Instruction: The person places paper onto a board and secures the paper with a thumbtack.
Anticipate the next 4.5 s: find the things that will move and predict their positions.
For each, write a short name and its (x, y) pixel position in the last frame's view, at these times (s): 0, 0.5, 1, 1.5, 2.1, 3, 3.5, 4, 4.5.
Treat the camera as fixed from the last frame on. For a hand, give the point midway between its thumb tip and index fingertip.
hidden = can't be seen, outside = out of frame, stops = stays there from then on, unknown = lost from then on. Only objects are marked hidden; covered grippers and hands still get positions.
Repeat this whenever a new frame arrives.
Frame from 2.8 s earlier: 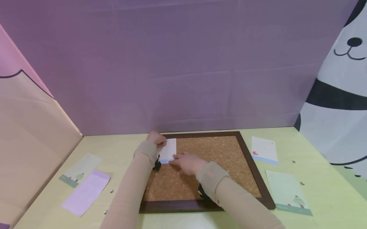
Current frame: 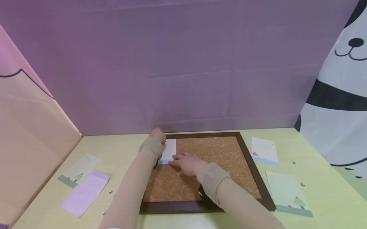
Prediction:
left hand: (164, 142) (164, 141) (164, 137) (165, 135) (166, 135) (162, 142) (162, 147) (159, 153) (153, 154)

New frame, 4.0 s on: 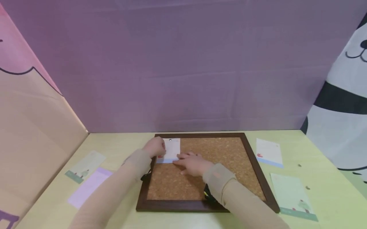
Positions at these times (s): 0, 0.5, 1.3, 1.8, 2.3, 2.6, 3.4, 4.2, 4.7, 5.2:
lilac note paper: (89, 187) (89, 187) (89, 187) (89, 187) (89, 187) (89, 187) (95, 194) stops
left hand: (163, 152) (157, 152) (135, 161) (120, 166) (107, 170) (105, 173) (101, 183) (99, 185) (99, 184) (109, 174)

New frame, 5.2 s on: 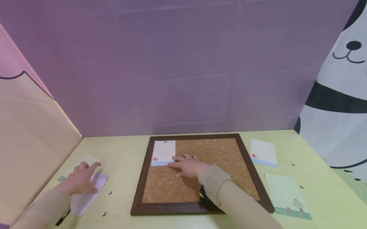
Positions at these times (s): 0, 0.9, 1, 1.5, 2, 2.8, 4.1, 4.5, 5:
lilac note paper: (86, 197) (86, 198) (86, 198) (87, 198) (89, 194) (106, 175) (145, 168) (142, 169) (145, 158)
left hand: (102, 179) (104, 185) (104, 185) (105, 178) (103, 173) (108, 154) (140, 149) (135, 152) (128, 156)

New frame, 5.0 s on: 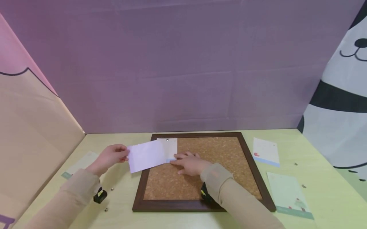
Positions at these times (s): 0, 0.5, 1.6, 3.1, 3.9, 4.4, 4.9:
lilac note paper: (147, 156) (150, 155) (152, 163) (157, 173) (162, 178) (163, 179) hidden
left hand: (130, 153) (136, 164) (142, 161) (146, 174) (150, 177) (153, 178) unknown

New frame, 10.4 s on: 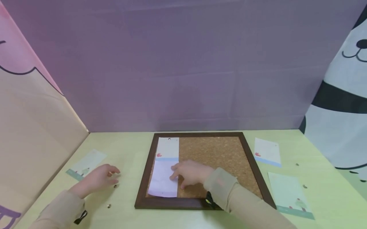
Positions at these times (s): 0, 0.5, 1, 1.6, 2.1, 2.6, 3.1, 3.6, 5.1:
metal thumbtack: (115, 186) (115, 186) (115, 186) (117, 186) (118, 184) (118, 182) (118, 181) (120, 182) (125, 174)
left hand: (120, 178) (116, 182) (117, 183) (119, 184) (120, 184) (120, 183) (121, 182) (121, 183) (128, 174)

